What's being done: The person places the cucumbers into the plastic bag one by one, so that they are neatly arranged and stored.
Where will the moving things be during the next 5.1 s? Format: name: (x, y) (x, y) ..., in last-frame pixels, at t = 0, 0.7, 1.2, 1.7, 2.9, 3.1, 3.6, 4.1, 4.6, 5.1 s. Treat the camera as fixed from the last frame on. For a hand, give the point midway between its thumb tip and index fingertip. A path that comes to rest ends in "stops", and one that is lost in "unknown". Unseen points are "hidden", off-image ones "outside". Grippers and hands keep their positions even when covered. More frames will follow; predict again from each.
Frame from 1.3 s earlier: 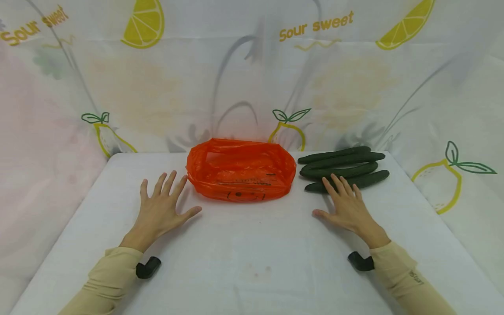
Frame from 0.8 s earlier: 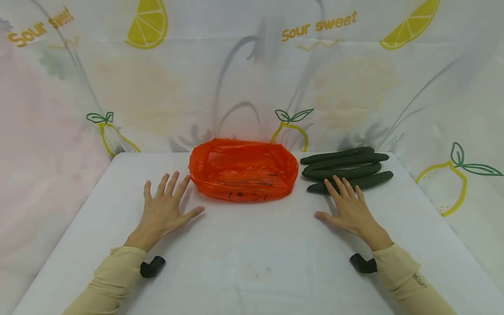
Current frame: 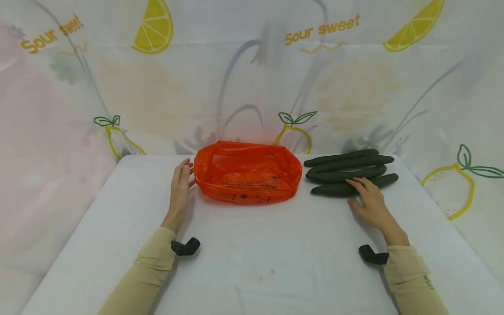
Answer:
dark green cucumber: (355, 186) (356, 188) (359, 189) (355, 185) (394, 158) (396, 156) (390, 155) (370, 153) (345, 151) (322, 150)
left hand: (184, 162) (192, 163) (194, 165) (191, 164) (196, 164) stops
right hand: (344, 191) (348, 189) (347, 192) (350, 188) (386, 162) (387, 161) (383, 157) (366, 155) (341, 154) (319, 154)

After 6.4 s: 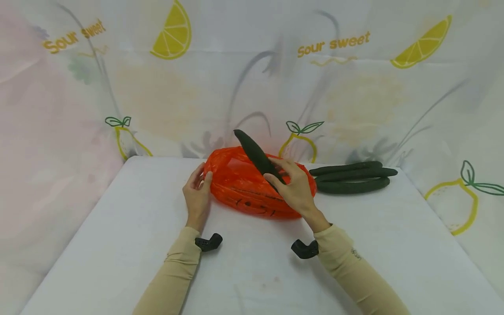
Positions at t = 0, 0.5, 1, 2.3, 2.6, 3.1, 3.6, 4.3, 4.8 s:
dark green cucumber: (266, 168) (257, 179) (254, 186) (258, 194) (259, 196) (261, 201) (262, 202) stops
right hand: (262, 169) (248, 178) (244, 185) (243, 194) (243, 196) (244, 199) (246, 202) (255, 202) (267, 194)

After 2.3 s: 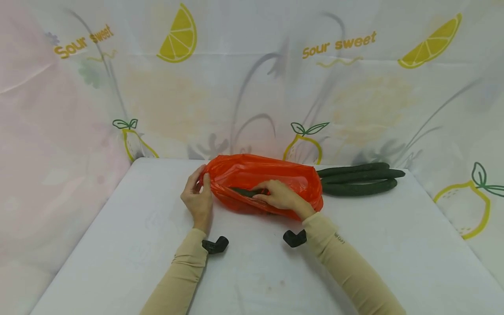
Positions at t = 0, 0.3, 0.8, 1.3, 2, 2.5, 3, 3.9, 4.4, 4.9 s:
dark green cucumber: (263, 195) (264, 197) (265, 202) (266, 204) stops
right hand: (248, 196) (247, 197) (248, 200) (250, 203) (260, 204) (271, 196) (295, 185) (322, 173) (334, 172) (339, 177)

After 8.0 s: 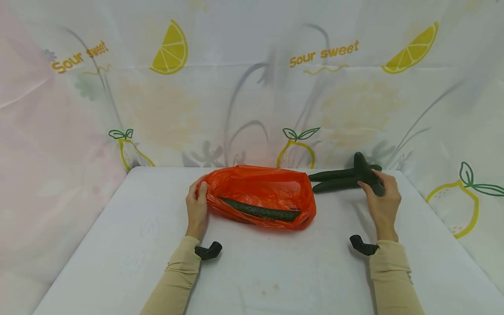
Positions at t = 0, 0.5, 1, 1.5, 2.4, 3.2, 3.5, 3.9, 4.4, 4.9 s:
dark green cucumber: (369, 175) (383, 167) (383, 165) (389, 162) (390, 162) (356, 162) (343, 162) (326, 165) (313, 168) (294, 174)
right hand: (364, 177) (378, 168) (379, 164) (388, 160) (394, 157) (356, 160) (342, 161) (323, 164) (310, 168) (292, 178)

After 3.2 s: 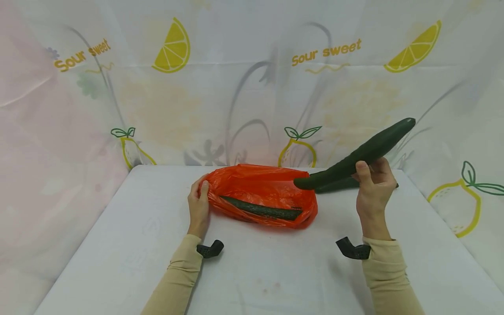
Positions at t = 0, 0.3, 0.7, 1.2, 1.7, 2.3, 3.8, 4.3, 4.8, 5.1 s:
dark green cucumber: (358, 160) (346, 161) (328, 164) (316, 167) (297, 173) (283, 182) (258, 192) stops
right hand: (358, 159) (344, 160) (325, 163) (312, 167) (294, 176) (276, 185) (246, 193) (243, 195) (242, 192) (242, 189)

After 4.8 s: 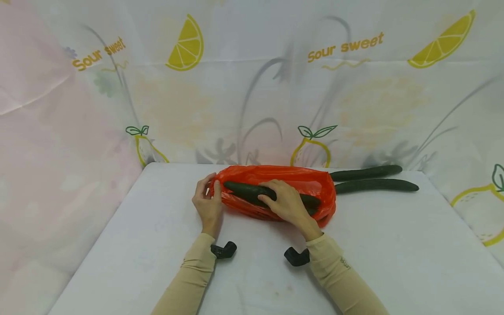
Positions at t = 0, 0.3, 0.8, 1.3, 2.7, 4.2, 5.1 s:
dark green cucumber: (272, 195) (272, 193) (275, 190) (275, 192) (279, 193) (280, 195) (282, 197)

